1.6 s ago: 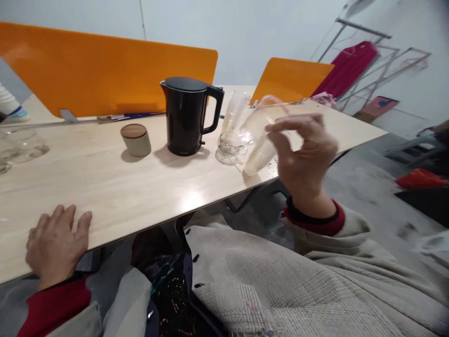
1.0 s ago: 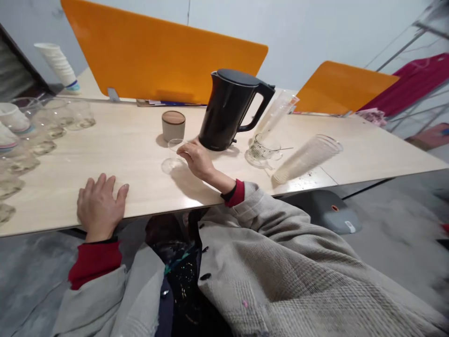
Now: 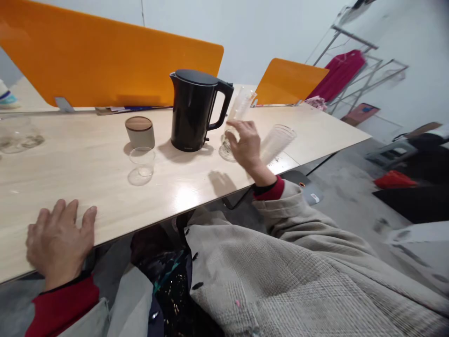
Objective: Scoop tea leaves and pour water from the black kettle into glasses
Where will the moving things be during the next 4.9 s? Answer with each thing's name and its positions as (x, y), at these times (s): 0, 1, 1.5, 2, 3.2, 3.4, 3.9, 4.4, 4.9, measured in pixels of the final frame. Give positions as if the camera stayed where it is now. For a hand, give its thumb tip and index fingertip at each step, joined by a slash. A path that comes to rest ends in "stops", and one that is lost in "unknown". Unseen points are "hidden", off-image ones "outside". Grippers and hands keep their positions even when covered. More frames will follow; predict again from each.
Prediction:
beige ceramic tea jar: (140, 136) (140, 136) (140, 136) (141, 137) (156, 190) (150, 191) (151, 196) (150, 193) (152, 189)
round wooden lid: (138, 124) (138, 124) (138, 124) (137, 126) (155, 179) (151, 183) (149, 187) (149, 186) (185, 150)
right hand: (226, 132)/(221, 124) (248, 140)/(244, 143) (159, 130)/(157, 116) (129, 139)/(131, 117) (142, 196)/(145, 165) (141, 201)/(139, 171) (136, 206)/(138, 170) (134, 201)/(138, 170) (164, 157)/(171, 135)

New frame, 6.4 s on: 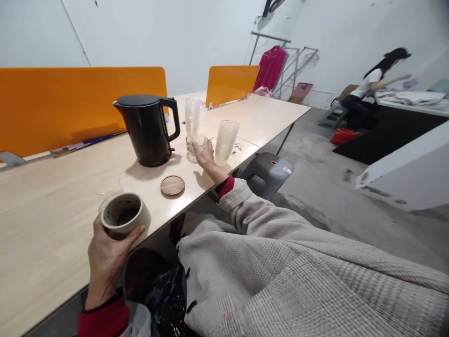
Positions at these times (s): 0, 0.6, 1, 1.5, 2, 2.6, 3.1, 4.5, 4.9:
long gold spoon: (203, 143) (203, 141) (208, 131) (160, 157) (128, 193) (129, 201) (130, 196) (132, 194) (127, 160)
left hand: (140, 222)/(107, 208) (139, 222)/(107, 209) (139, 222)/(110, 209) (143, 228)/(112, 210) (146, 228)/(116, 209) stops

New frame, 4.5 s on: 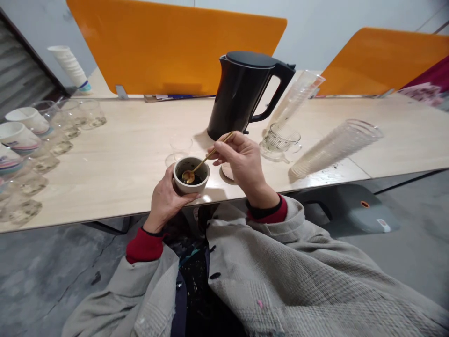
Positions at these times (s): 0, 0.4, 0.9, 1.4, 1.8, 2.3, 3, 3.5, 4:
beige ceramic tea jar: (191, 178) (191, 178) (191, 177) (188, 177) (187, 177) (188, 176) (185, 182) (184, 182) (198, 117)
round wooden lid: (227, 172) (227, 172) (227, 172) (227, 172) (227, 172) (231, 169) (186, 173) (185, 173) (202, 98)
long gold spoon: (207, 157) (216, 120) (196, 130) (315, 109) (282, 129) (282, 139) stops
left hand: (198, 194)/(180, 164) (198, 193)/(179, 164) (197, 194)/(179, 163) (195, 190)/(177, 163) (194, 189)/(176, 162) (196, 192)/(177, 163) (199, 191)/(180, 163) (198, 195)/(180, 163) (199, 197)/(190, 173)
right hand: (212, 140)/(217, 145) (232, 102)/(230, 109) (196, 125)/(199, 127) (326, 102)/(320, 109) (284, 124)/(281, 127) (221, 174)/(227, 154) (171, 190)/(173, 161) (176, 193)/(172, 160) (188, 112)/(193, 84)

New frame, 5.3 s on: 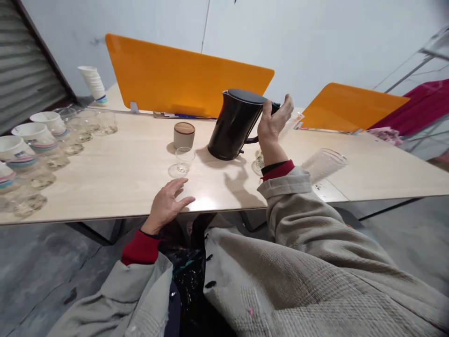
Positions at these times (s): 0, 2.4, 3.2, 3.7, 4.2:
black electric kettle: (236, 124) (254, 155) (246, 156) (243, 154) (239, 153)
left hand: (194, 195)/(189, 180) (230, 181)/(220, 157) (229, 188)/(230, 168) (229, 188)/(231, 172) (228, 187)/(231, 173)
right hand: (269, 97)/(279, 88) (306, 129)/(304, 149) (261, 105)/(286, 122) (245, 106)/(264, 118) (237, 107)/(258, 117)

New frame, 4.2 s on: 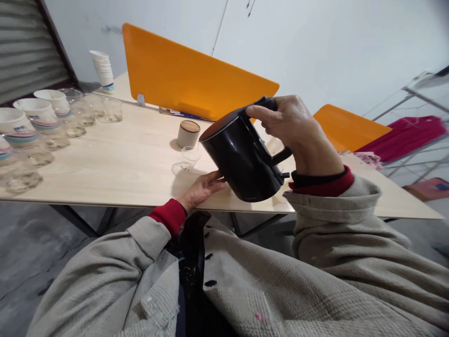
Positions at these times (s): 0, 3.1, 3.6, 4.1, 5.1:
black electric kettle: (243, 155) (243, 127) stops
right hand: (247, 110)/(266, 122) (205, 153)/(192, 155) (205, 157)/(200, 154) (196, 165)/(192, 157) (199, 170)/(201, 162)

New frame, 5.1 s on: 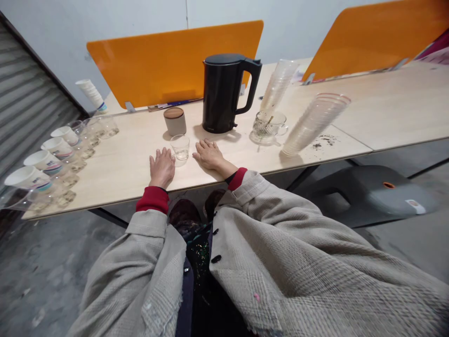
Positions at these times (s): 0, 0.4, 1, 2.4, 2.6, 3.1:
right hand: (194, 153)/(196, 145) (194, 154)/(196, 146) (194, 154)/(197, 146) (194, 153)/(196, 145) (194, 154)/(196, 145) (255, 121)/(266, 108)

